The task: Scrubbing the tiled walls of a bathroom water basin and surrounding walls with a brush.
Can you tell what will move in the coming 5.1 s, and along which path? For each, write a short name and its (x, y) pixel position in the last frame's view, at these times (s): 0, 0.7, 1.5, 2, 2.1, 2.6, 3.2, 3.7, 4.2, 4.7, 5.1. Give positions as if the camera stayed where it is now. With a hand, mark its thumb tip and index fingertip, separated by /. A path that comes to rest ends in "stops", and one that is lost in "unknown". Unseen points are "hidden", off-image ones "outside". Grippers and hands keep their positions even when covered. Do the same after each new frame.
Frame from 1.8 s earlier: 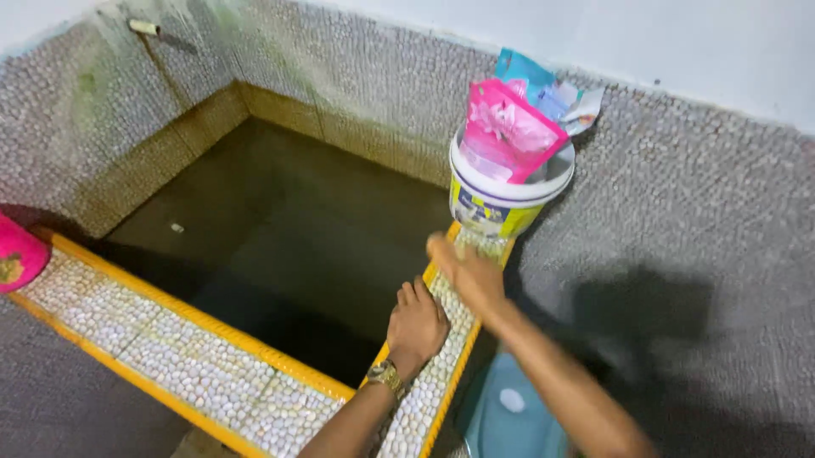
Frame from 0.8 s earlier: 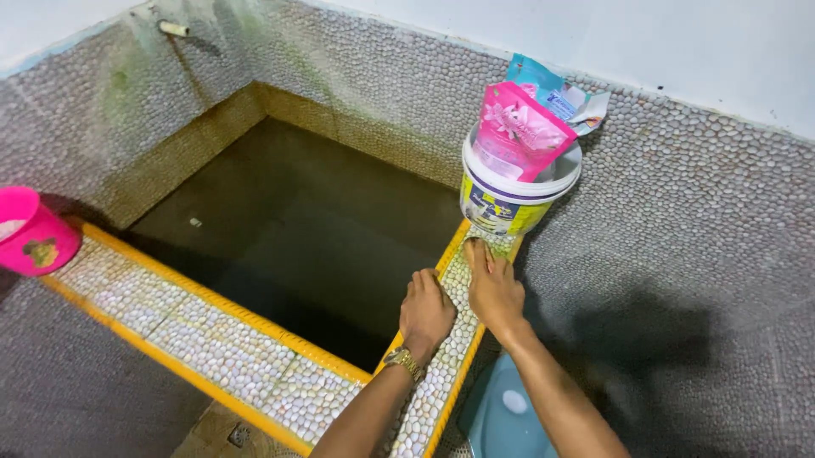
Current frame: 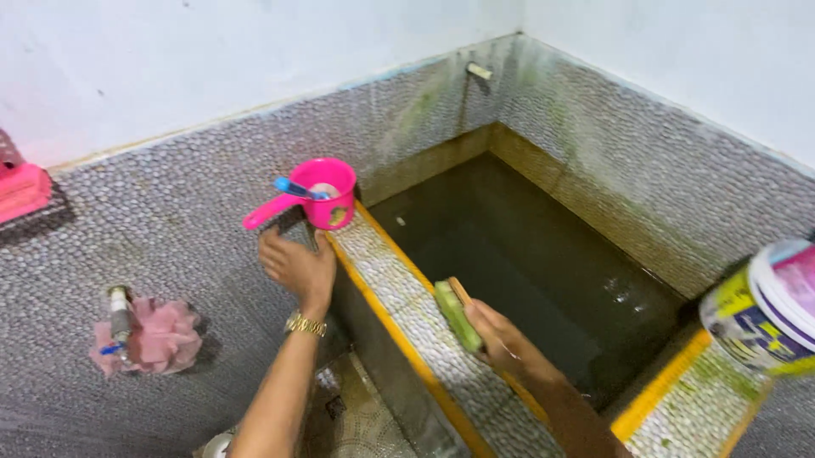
wooden scrub brush with green bristles: (460, 314) (351, 271) (289, 262) (284, 264) (284, 263) (289, 271) (377, 285) (483, 348) (695, 453) (726, 394) (764, 373)
pink water dipper with blue-handled brush: (323, 193) (326, 199) (261, 211) (254, 213) (254, 212) (263, 219) (339, 200) (338, 193) (342, 203) stops
left hand: (320, 231)/(279, 232) (297, 208)/(283, 235) (220, 224)/(199, 241) (214, 235)/(189, 244) (215, 235)/(188, 246) (225, 233)/(201, 244) (312, 205)/(302, 230) (314, 198)/(297, 214) (330, 212)/(319, 195) (709, 440)/(682, 389) (722, 435)/(691, 383)
right hand: (470, 308)/(451, 308) (371, 256)/(350, 256) (312, 249)/(281, 240) (305, 251)/(276, 241) (306, 250)/(276, 240) (313, 251)/(287, 243) (373, 260)/(381, 257) (480, 336)/(473, 331) (689, 442)/(675, 417) (741, 396)/(730, 379) (749, 391)/(753, 362)

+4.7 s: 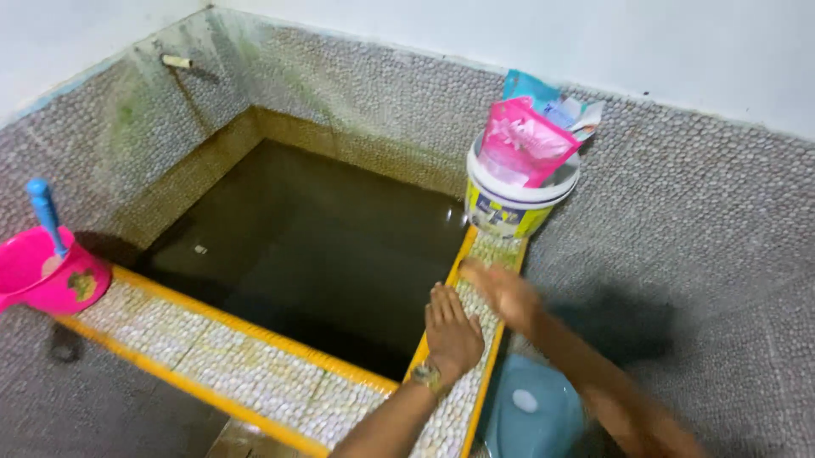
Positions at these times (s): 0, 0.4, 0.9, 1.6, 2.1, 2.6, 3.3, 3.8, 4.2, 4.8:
wooden scrub brush with green bristles: (479, 275) (491, 246) (485, 244) (491, 240) (493, 241) (491, 235) (511, 246) (504, 240) (521, 249) (481, 240)
left hand: (477, 318)/(451, 288) (481, 309)/(452, 281) (489, 300)/(463, 272) (493, 296)/(468, 268) (495, 296)/(474, 267) (496, 297)/(474, 268) stops
right hand: (485, 272)/(479, 261) (488, 265)/(483, 241) (483, 256)/(478, 231) (491, 254)/(483, 229) (503, 255)/(484, 233) (500, 252)/(480, 230) (516, 259)/(498, 235) (511, 259)/(493, 235) (521, 264)/(505, 239) (488, 256)/(475, 230)

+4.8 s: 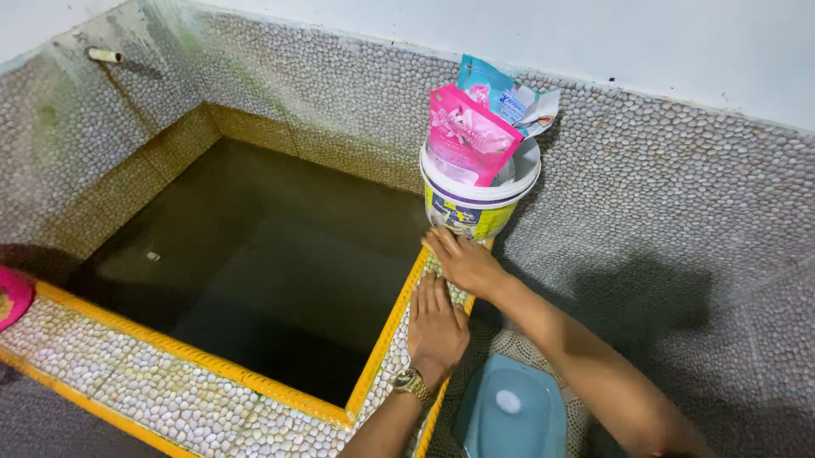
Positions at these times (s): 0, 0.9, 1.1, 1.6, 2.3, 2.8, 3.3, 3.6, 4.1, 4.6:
wooden scrub brush with green bristles: (438, 244) (473, 274) (481, 259) (478, 281) (469, 304) (462, 302) (476, 304) (450, 344) (479, 286) (457, 275)
left hand: (458, 306)/(437, 276) (456, 305)/(439, 277) (455, 306)/(440, 276) (448, 315)/(449, 280) (426, 312)/(436, 293) (416, 302)/(419, 293) (390, 317)/(404, 312) (391, 363)/(409, 354) (392, 368)/(403, 357) (393, 361)/(401, 358)
right hand: (447, 261)/(431, 233) (484, 294)/(472, 261) (479, 286)/(485, 244) (481, 301)/(490, 263) (472, 323)/(481, 283) (463, 328)/(450, 299) (497, 312)/(486, 295) (457, 363)/(447, 332) (473, 288)/(471, 271) (449, 270)/(456, 288)

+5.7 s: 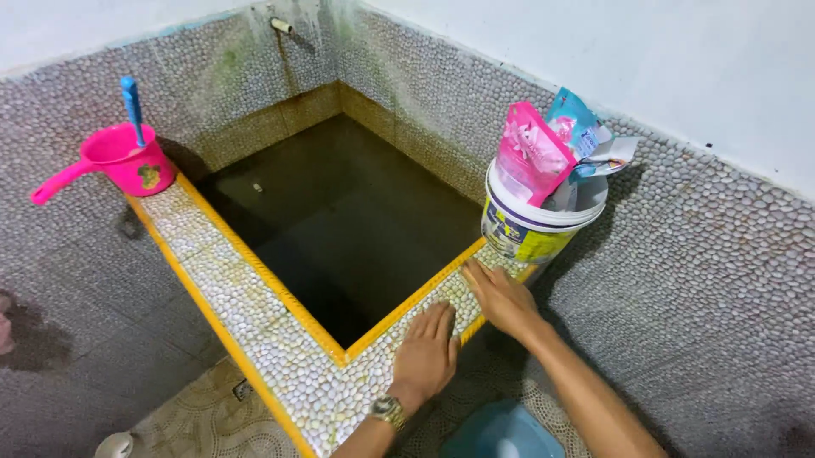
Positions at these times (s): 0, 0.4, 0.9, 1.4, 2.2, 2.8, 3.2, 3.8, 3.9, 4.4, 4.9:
wooden scrub brush with green bristles: (475, 274) (490, 272) (463, 256) (464, 264) (472, 263) (485, 256) (474, 277) (487, 275) (441, 309) (433, 298) (457, 289)
left hand: (456, 338)/(450, 312) (477, 344)/(449, 297) (470, 340)/(448, 298) (471, 338)/(449, 295) (474, 341)/(449, 295) (465, 331)/(451, 292) (464, 329)/(450, 292) (401, 375)/(395, 331) (372, 386)/(369, 342) (315, 371)/(313, 355) (304, 376)/(306, 354)
right hand: (472, 285)/(470, 260) (487, 285)/(485, 258) (461, 270)/(462, 244) (461, 277)/(456, 248) (467, 279)/(459, 257) (481, 273)/(475, 251) (478, 267)/(484, 271) (482, 288)/(489, 263) (439, 315)/(434, 308) (426, 298)/(430, 299) (444, 291)/(450, 281)

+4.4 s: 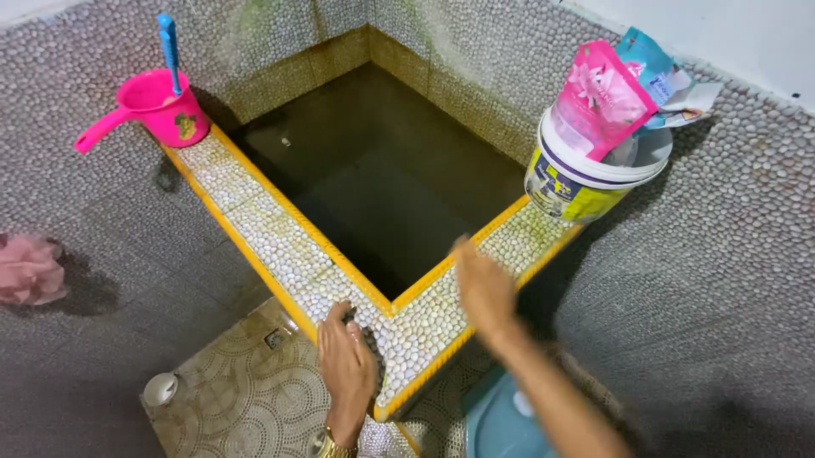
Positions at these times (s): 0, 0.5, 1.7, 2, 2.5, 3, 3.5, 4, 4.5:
wooden scrub brush with green bristles: (466, 256) (492, 246) (498, 306) (558, 248) (529, 270) (496, 275) (457, 325) (386, 311) (374, 313)
left hand: (349, 321)/(345, 307) (338, 326)/(338, 306) (444, 329)/(442, 292) (451, 321)/(450, 285) (347, 322)/(335, 298) (322, 330)/(308, 302) (336, 325)/(336, 295) (326, 309)/(331, 283) (350, 306)/(357, 279)
right hand: (459, 255)/(462, 257) (480, 248)/(485, 239) (494, 322)/(495, 295) (542, 260)/(558, 233) (512, 288)/(529, 261) (481, 296)/(496, 269) (447, 335)/(463, 329) (381, 321)/(385, 290) (364, 330)/(377, 299)

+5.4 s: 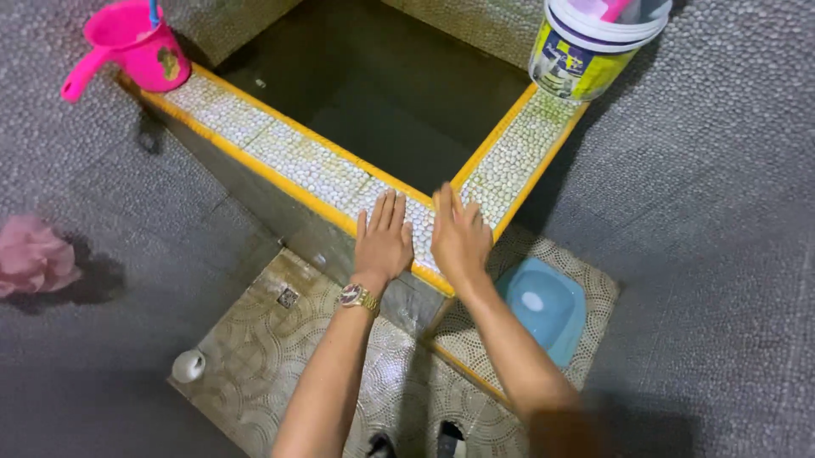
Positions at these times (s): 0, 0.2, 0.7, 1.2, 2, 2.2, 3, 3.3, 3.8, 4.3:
wooden scrub brush with green bristles: (444, 204) (456, 249) (444, 256) (490, 293) (450, 221) (441, 190) (421, 180) (446, 200) (408, 174) (375, 164)
left hand: (409, 225)/(399, 194) (408, 224)/(401, 194) (407, 224)/(401, 194) (411, 223)/(409, 193) (412, 222)/(408, 190) (412, 225)/(405, 189) (406, 217)/(395, 184) (406, 210)/(379, 180) (392, 206)/(368, 184) (366, 206)/(347, 183)
right hand: (436, 217)/(448, 185) (446, 266)/(456, 232) (431, 270)/(435, 238) (482, 310)/(483, 281) (444, 232)/(441, 214) (434, 202)/(436, 183) (416, 190)/(414, 178) (442, 223)/(430, 193) (405, 189)/(395, 167) (376, 176)/(367, 151)

